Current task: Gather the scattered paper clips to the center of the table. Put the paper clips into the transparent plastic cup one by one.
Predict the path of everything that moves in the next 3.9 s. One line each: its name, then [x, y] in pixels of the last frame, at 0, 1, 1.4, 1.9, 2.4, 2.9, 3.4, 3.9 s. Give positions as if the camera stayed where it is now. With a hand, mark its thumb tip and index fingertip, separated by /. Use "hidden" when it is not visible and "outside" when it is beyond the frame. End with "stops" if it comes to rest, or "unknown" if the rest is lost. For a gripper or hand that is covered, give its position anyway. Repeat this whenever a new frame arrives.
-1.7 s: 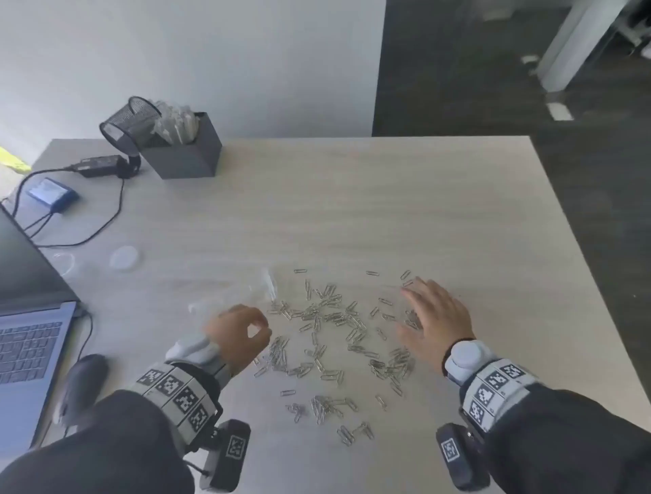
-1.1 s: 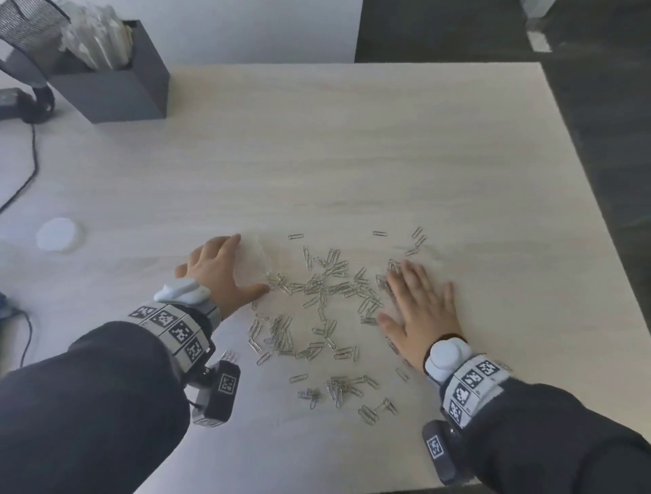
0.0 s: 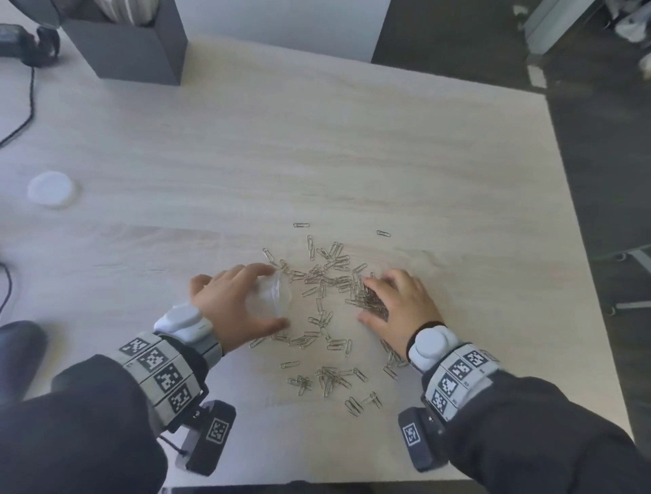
transparent plastic bag-like container: [264, 297] [333, 334] [332, 340] [298, 333] [287, 320] [258, 316] [263, 326] [286, 328]
bunch of metal paper clips: [334, 306] [335, 305] [334, 306] [345, 317] [335, 315] [330, 310] [335, 318] [333, 320]
left hand: [291, 319]/[273, 271] [353, 352]/[338, 292] [349, 349]/[336, 313] [315, 341]/[309, 304] [306, 332]/[298, 290] [280, 330]/[273, 287] [282, 343]/[271, 295] [294, 341]/[288, 301]
right hand: [359, 316]/[365, 280] [350, 316]/[350, 313] [344, 321]/[329, 323] [415, 319]/[432, 284] [346, 319]/[377, 277] [318, 283]/[334, 236] [345, 345]/[338, 293] [360, 319]/[352, 316]

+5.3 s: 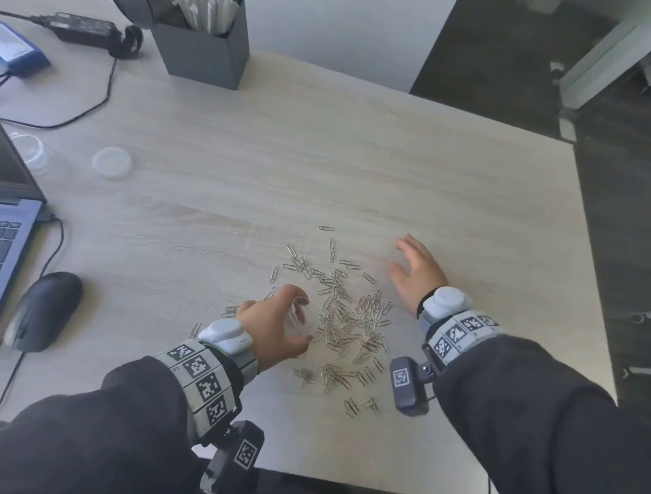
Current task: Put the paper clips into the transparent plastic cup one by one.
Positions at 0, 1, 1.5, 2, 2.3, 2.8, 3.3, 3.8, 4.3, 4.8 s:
transparent plastic bag-like container: [293, 320] [284, 318] [285, 319] [288, 323] [293, 325] [300, 330] [293, 334] [292, 331] [288, 328] [280, 329]
bunch of metal paper clips: [344, 321] [330, 325] [343, 329] [335, 329] [335, 329] [343, 333] [319, 340] [340, 337] [340, 331] [328, 328]
left hand: [312, 335]/[307, 300] [303, 335]/[293, 300] [304, 334]/[295, 301] [304, 339]/[297, 302] [305, 339]/[299, 301] [314, 345]/[312, 304] [311, 342]/[308, 314] [305, 348]/[306, 311] [301, 344]/[302, 310] [292, 345]/[293, 311]
right hand: [392, 263]/[396, 239] [334, 298]/[328, 273] [364, 365]/[372, 296] [349, 339]/[342, 311] [358, 331]/[356, 325] [359, 328]/[356, 324] [300, 329]/[297, 324] [374, 310]/[364, 298] [355, 364]/[362, 309] [326, 342]/[331, 305]

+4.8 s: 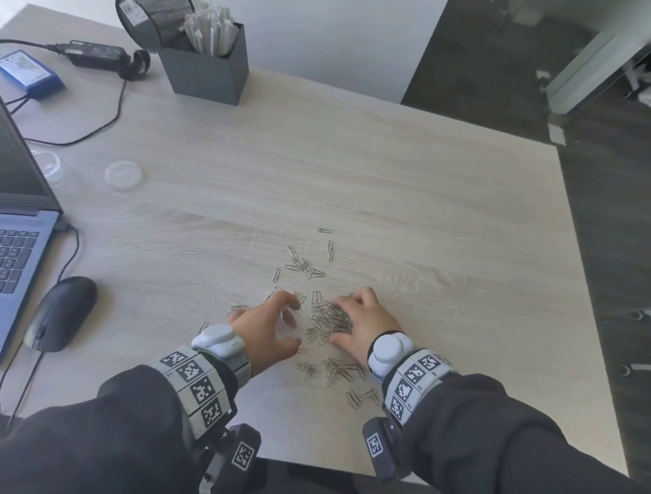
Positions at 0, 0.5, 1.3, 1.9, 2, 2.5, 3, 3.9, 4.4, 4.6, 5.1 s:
transparent plastic bag-like container: [286, 324] [288, 324] [293, 327] [260, 309] [253, 306] [245, 301] [247, 308] [292, 320] [298, 325] stops
bunch of metal paper clips: [331, 324] [329, 323] [316, 329] [315, 317] [311, 315] [307, 313] [300, 318] [339, 332] [332, 338] [327, 338] [344, 342]
left hand: [297, 339]/[297, 307] [300, 337]/[298, 306] [307, 338]/[310, 307] [274, 322]/[277, 296] [267, 317]/[271, 291] [265, 310]/[264, 281] [267, 321]/[259, 291] [311, 337]/[304, 308] [317, 343]/[310, 313] [314, 343]/[307, 315] [307, 347]/[305, 320]
right hand: [329, 337]/[333, 303] [344, 323]/[342, 325] [291, 323]/[290, 321] [323, 253]/[327, 224] [314, 255]/[323, 220] [319, 311]/[315, 282] [294, 297]/[289, 268] [343, 371]/[352, 299] [330, 354]/[332, 311] [333, 336]/[332, 319] [361, 330]/[357, 327]

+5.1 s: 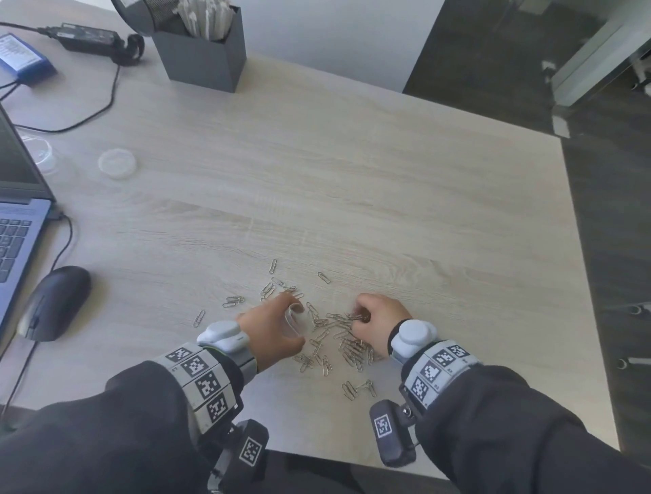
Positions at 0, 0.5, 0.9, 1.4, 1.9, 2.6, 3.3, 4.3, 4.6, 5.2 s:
transparent plastic bag-like container: [296, 321] [309, 322] [305, 324] [304, 318] [305, 318] [302, 316] [301, 316] [279, 301] [251, 313] [183, 303]
bunch of metal paper clips: [341, 334] [336, 341] [336, 347] [348, 344] [346, 341] [336, 336] [335, 334] [329, 337] [319, 333] [309, 319]
left hand: [303, 339]/[302, 312] [313, 336]/[312, 314] [319, 337]/[313, 315] [310, 337]/[317, 310] [311, 333]/[317, 310] [306, 332]/[310, 310] [307, 335]/[312, 308] [295, 312]/[295, 293] [281, 301]/[280, 284] [195, 281]/[207, 266]
right hand: [358, 322]/[354, 319] [322, 314]/[323, 311] [314, 320]/[306, 311] [388, 359]/[396, 314] [360, 347]/[362, 326] [347, 345]/[350, 326] [362, 326]/[356, 327] [364, 319]/[356, 303] [344, 319]/[334, 304] [312, 281]/[306, 266]

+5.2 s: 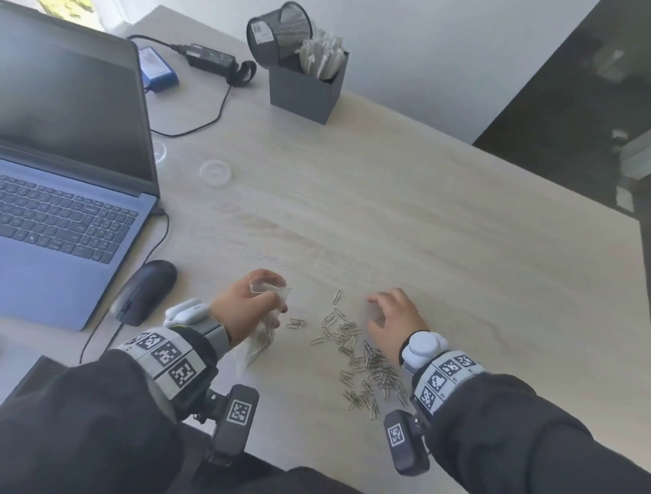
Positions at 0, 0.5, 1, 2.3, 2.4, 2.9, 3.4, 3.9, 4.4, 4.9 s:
transparent plastic bag-like container: [261, 321] [217, 313] [215, 305] [299, 308] [307, 311] [335, 324] [350, 339] [359, 349] [359, 348] [362, 356]
bunch of metal paper clips: [361, 356] [339, 343] hidden [391, 351] [385, 348] [379, 386] [384, 385] [375, 386] [374, 385] [383, 392]
left hand: [278, 303]/[286, 288] [231, 290]/[241, 277] [234, 291]/[243, 277] [309, 322]/[317, 307] [318, 325]/[324, 310] [351, 339]/[353, 319] [358, 356]/[364, 330] [373, 376]/[366, 339] stops
right hand: [372, 320]/[367, 303] [330, 300]/[329, 288] [263, 328]/[262, 318] [337, 385]/[321, 363] [350, 396]/[332, 373] [396, 359]/[391, 321] [419, 388]/[412, 355] [387, 400]/[391, 361] [414, 386]/[402, 381] [393, 358]/[388, 356]

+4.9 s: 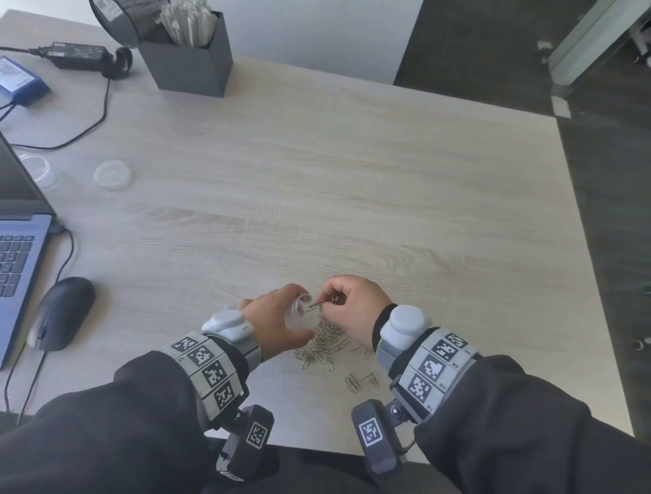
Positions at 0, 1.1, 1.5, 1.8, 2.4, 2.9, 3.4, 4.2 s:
transparent plastic bag-like container: [300, 314] [290, 307] [264, 306] [258, 307] [278, 307] [280, 312] [282, 315] [290, 319]
bunch of metal paper clips: [323, 341] [320, 342] [320, 342] [316, 342] [325, 341] [317, 345] [324, 340] [312, 324]
left hand: [313, 330]/[308, 298] [302, 323]/[301, 293] [276, 323]/[277, 299] [271, 324]/[271, 300] [289, 325]/[292, 300] [292, 330]/[295, 305] [292, 332]/[295, 307] [300, 340]/[302, 307]
right hand: [323, 306]/[317, 305] [318, 276]/[306, 280] [331, 285]/[319, 272] [326, 299]/[309, 288] [370, 335]/[353, 319] [315, 365]/[314, 321] [341, 331]/[331, 326] [307, 322]/[303, 320]

